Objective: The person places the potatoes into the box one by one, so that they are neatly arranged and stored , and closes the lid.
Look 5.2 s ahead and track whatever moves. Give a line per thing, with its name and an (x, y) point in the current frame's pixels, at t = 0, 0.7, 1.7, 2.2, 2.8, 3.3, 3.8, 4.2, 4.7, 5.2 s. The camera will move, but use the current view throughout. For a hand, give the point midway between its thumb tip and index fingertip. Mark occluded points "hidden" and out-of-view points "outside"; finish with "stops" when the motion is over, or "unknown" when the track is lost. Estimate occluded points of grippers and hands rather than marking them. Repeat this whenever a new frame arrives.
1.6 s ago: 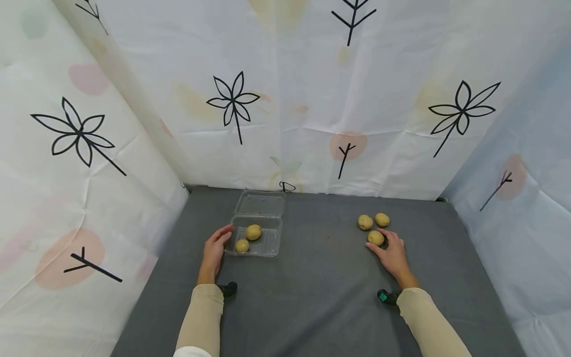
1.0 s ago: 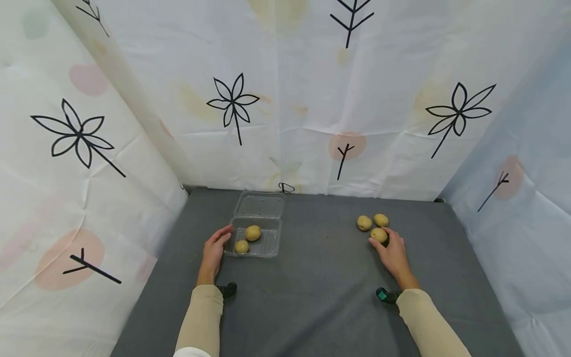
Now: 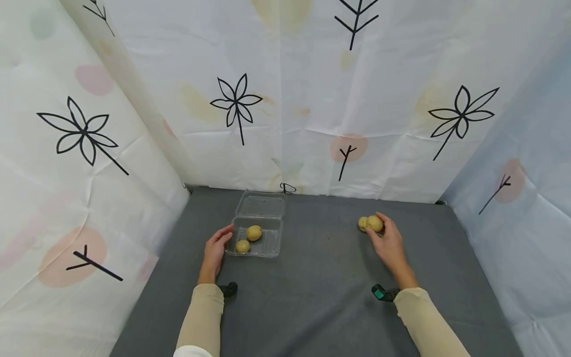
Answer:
yellow potato: (375, 223) (355, 224) (326, 229) (315, 232) (303, 234) (287, 234) (272, 241) (267, 238) (264, 237) (260, 242)
right hand: (373, 222) (352, 223) (322, 229) (311, 232) (297, 234) (282, 235) (267, 242) (262, 241) (258, 238) (254, 243)

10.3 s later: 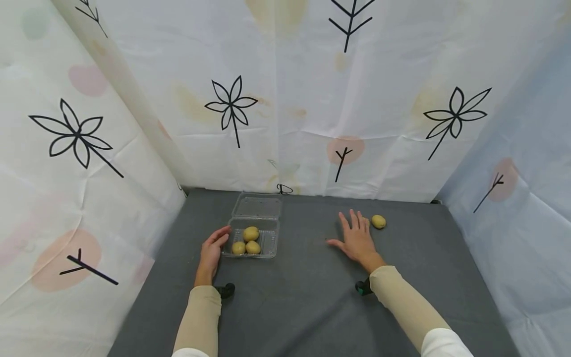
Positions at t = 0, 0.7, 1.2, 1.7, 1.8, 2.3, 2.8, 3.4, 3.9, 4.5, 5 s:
yellow potato: hidden hidden (361, 222) (362, 223) (362, 223) (361, 223) (355, 224) (342, 223) (332, 220) (319, 219) (307, 221)
right hand: (334, 228) (348, 224) (354, 221) (357, 222) (357, 222) (357, 223) (351, 223) (338, 221) (327, 218) (314, 219) (302, 221)

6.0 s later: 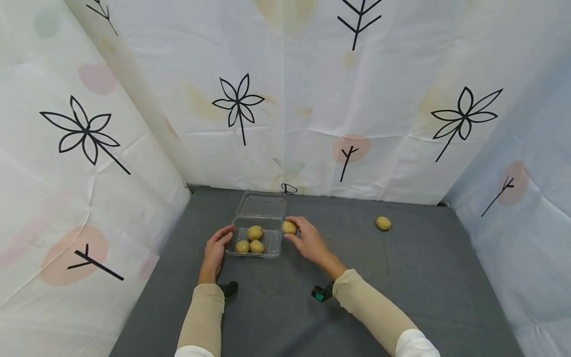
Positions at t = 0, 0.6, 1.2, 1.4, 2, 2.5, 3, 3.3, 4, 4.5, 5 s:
yellow potato: (289, 228) (278, 229) (272, 232) stops
right hand: (284, 228) (272, 230) (266, 233) (264, 231) (263, 231) (264, 230) (264, 230) (266, 230) (282, 227) (298, 222) (309, 221)

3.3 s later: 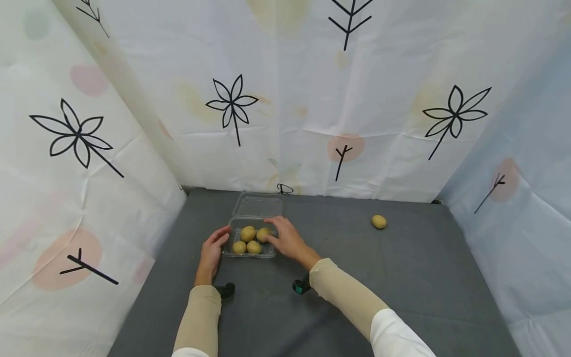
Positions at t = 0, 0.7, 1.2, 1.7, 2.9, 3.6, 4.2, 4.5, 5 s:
right hand: (262, 230) (278, 227) (294, 222) (305, 220) (330, 218) unknown

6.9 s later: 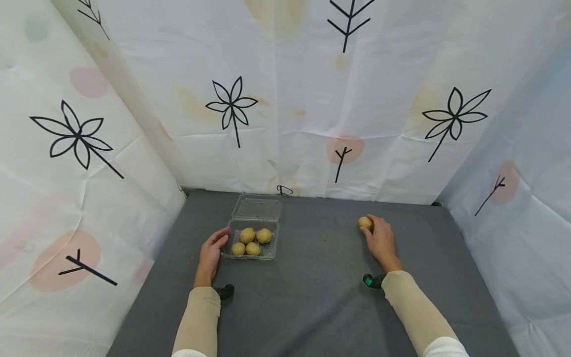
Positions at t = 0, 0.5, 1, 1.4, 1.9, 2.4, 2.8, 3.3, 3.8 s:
yellow potato: (366, 223) (358, 222) (345, 222) (334, 225) (319, 229) (303, 235) (291, 237) (277, 239) (266, 243)
right hand: (365, 222) (356, 221) (343, 222) (331, 225) (317, 230) (300, 237) (288, 239) (273, 241) (263, 245)

